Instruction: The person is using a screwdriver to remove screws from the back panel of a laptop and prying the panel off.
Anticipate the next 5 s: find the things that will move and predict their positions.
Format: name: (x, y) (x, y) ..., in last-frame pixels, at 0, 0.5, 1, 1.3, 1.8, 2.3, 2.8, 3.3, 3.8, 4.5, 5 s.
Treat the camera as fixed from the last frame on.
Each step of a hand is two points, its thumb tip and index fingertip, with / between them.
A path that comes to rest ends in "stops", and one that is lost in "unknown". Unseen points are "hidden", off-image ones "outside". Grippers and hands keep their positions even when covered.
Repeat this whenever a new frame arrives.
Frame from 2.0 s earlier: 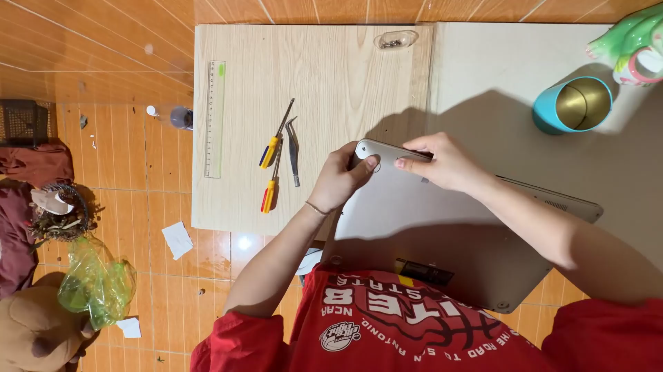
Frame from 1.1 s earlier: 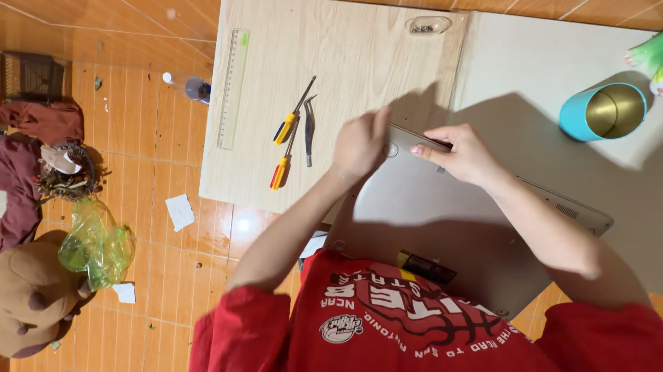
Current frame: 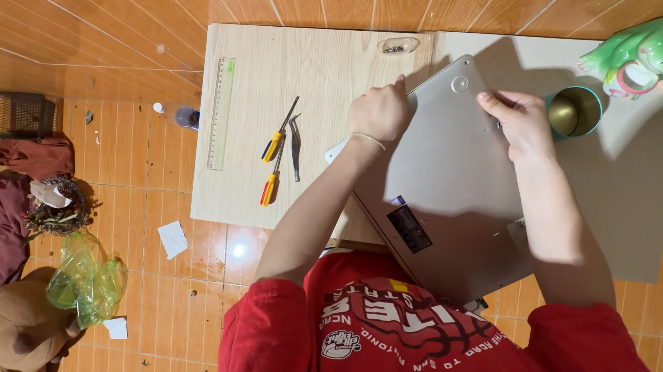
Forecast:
silver laptop: (451, 184) (453, 174) (465, 169) (441, 177) (436, 200) (430, 203) (428, 189) (431, 194) (425, 193) (405, 187) (401, 160)
left hand: (403, 80)/(396, 107) (347, 139)/(353, 149) (364, 95)/(374, 104) (374, 60)/(389, 59) (385, 83)/(391, 94) (495, 93)/(457, 116) (515, 83)/(479, 107) (445, 58)/(414, 92) (452, 78)/(427, 97) (545, 78)/(503, 107) outside/(402, 27)
right hand: (482, 96)/(482, 94) (503, 92)/(503, 90) (561, 88)/(556, 86) (564, 148)/(557, 138) (554, 105)/(560, 138) (512, 103)/(533, 138) (520, 82)/(525, 119) (512, 82)/(528, 123) (554, 113)/(531, 145) (489, 191)/(500, 180) (467, 127)/(471, 146)

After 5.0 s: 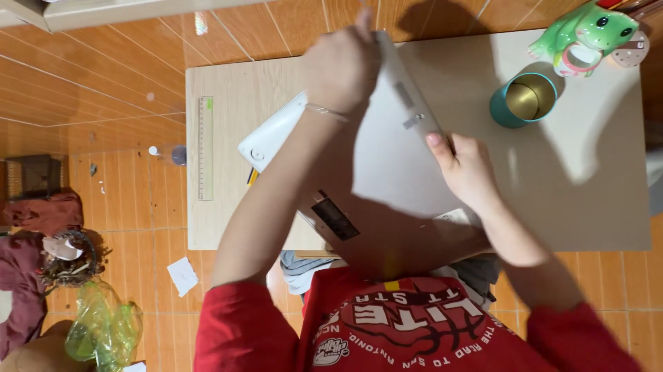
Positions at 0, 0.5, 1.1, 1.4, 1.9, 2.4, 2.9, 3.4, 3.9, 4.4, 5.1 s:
silver laptop: (378, 170) (423, 236) (417, 253) (416, 246) (415, 245) (420, 246) (414, 238) (412, 235) (404, 237) (384, 201) (386, 198)
small clear oval screw container: (367, 70) (367, 70) (367, 70) (367, 70) (367, 70) (367, 70) (367, 70) (367, 70) (367, 70) (367, 70) (369, 90)
left hand: (367, 15)/(362, 53) (323, 187)/(319, 175) (332, 237)/(336, 219) (319, 227)/(328, 205) (336, 215)/(331, 204) (363, 175)/(347, 190) (367, 177)/(352, 195) (382, 169)/(364, 188) (390, 195)/(357, 183) (365, 141)/(340, 142) (367, 97)/(362, 84)
right hand: (434, 134)/(443, 151) (411, 219)/(444, 212) (389, 241)/(400, 219) (377, 232)/(380, 206) (378, 228)/(382, 203) (373, 220)/(379, 202) (437, 185)/(456, 200) (452, 177)/(465, 187) (501, 243)/(510, 237) (471, 187)/(484, 181) (475, 181)/(490, 171)

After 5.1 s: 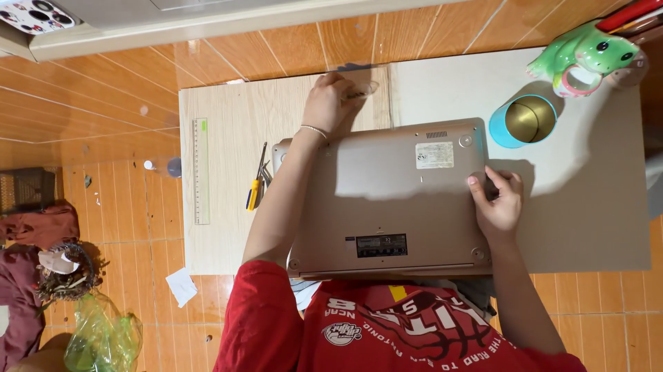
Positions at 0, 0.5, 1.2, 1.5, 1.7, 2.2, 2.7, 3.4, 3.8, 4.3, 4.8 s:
small clear oval screw container: (358, 93) (365, 118) (364, 113) (363, 112) (362, 115) (368, 122) (380, 194) (379, 199) (379, 199) (383, 196) (385, 194)
yellow and red screwdriver: (256, 218) (256, 218) (256, 218) (256, 218) (251, 226) (239, 236) (319, 264) (327, 255) (322, 252) (312, 252) (306, 250)
left hand: (358, 100)/(351, 87) (360, 133)/(360, 111) (261, 193)/(255, 183) (249, 209)/(240, 202) (262, 232)/(246, 227) (247, 233)/(238, 229) (342, 267)/(324, 251) (347, 259)/(329, 244) (341, 256)/(326, 241) (329, 250)/(314, 241) (320, 249)/(307, 241)
right hand: (470, 180)/(485, 169) (470, 180)/(485, 168) (403, 133)/(410, 110) (366, 124)/(365, 96) (367, 128)/(365, 100) (376, 133)/(375, 110) (397, 206)/(396, 180) (392, 209)/(395, 186) (390, 209)/(395, 186) (390, 206)/(397, 183) (391, 205)/(398, 182)

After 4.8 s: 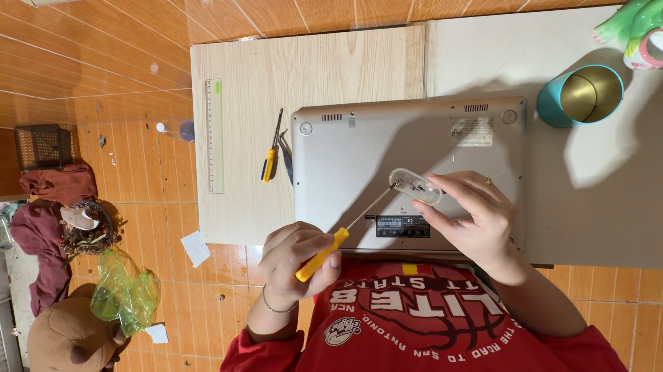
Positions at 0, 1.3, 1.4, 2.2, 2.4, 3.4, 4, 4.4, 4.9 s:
silver laptop: (408, 177) (408, 177) (408, 177) (408, 177) (408, 177) (408, 177) (408, 177) (401, 175) (399, 164)
small clear oval screw container: (415, 186) (414, 185) (414, 184) (412, 185) (412, 185) (426, 61) stops
yellow and red screwdriver: (325, 252) (354, 237) (355, 235) (358, 231) (350, 234) (210, 224) (289, 195) (360, 177) (361, 125)
tiny black screw: hidden hidden hidden hidden hidden (311, 157) (368, 155) (417, 155) (418, 100)
left hand: (340, 247)/(326, 237) (360, 242)/(348, 231) (359, 240)/(349, 229) (361, 239)/(350, 228) (355, 238)/(345, 228) (240, 206)/(245, 203) (286, 187)/(290, 186) (332, 172)/(334, 170) (338, 116)/(341, 116)
right hand: (420, 197)/(432, 173) (419, 199)/(431, 172) (419, 198)/(431, 173) (417, 201)/(430, 175) (416, 199)/(427, 174) (425, 83)/(451, 39) (443, 224)/(460, 188) (465, 252)/(490, 213) (467, 235)/(491, 196)

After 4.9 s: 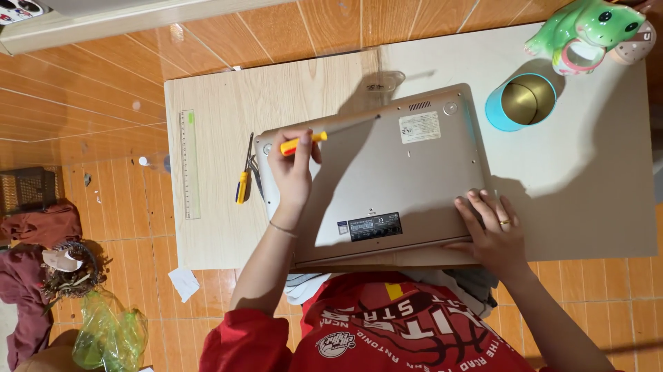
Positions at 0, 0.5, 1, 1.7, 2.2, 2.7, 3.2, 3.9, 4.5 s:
silver laptop: (375, 178) (382, 178) (384, 177) (384, 177) (384, 177) (384, 177) (388, 178) stops
small clear oval screw container: (382, 82) (382, 82) (385, 83) (465, 48) (472, 38) stops
yellow and red screwdriver: (306, 142) (300, 113) (283, 119) (293, 120) (284, 122) (291, 131) (290, 132) (313, 162) (305, 157)
tiny black screw: (378, 117) (371, 90) (358, 90) (370, 94) (362, 96) (364, 112) (361, 143) (364, 137) (365, 133)
left hand: (306, 137)/(310, 137) (299, 106)/(304, 108) (278, 112)/(286, 113) (290, 112)/(297, 114) (283, 115)/(290, 117) (288, 124)/(295, 125) (285, 125)/(293, 127) (319, 161)/(315, 156) (309, 156)/(309, 151)
right hand: (443, 241)/(460, 201) (466, 225)/(474, 182) (381, 97)/(384, 64) (460, 65)/(461, 44) (449, 235)/(446, 228) (465, 240)/(449, 235) (454, 235)/(448, 229) (444, 223)/(439, 218) (446, 223)/(442, 219)

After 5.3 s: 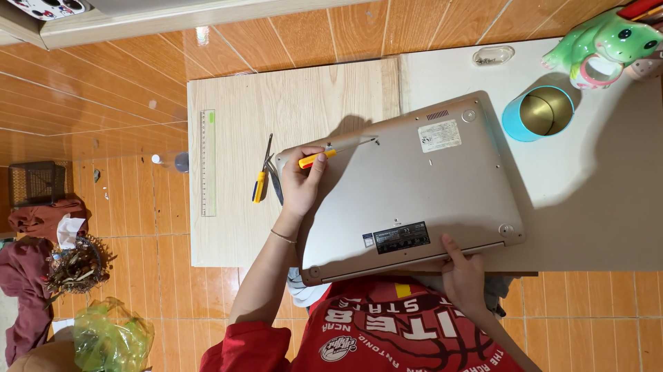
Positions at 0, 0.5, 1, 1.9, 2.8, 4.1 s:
silver laptop: (398, 189) (399, 187) (429, 192) (460, 170) (426, 196) (408, 174)
yellow and red screwdriver: (319, 158) (313, 159) (291, 162) (302, 174) (283, 203) (176, 279)
tiny black screw: (377, 143) (373, 141) (352, 120) (313, 84) stops
left hand: (323, 156)/(323, 154) (317, 157)/(317, 153) (291, 158)/(297, 155) (312, 177)/(304, 161) (282, 207)/(275, 190) (161, 271)/(173, 257)
right hand: (450, 238)/(451, 231) (453, 237)/(455, 228) (492, 230)/(489, 219) (520, 198)/(535, 183) (408, 137)/(415, 142) (381, 226)/(379, 217)

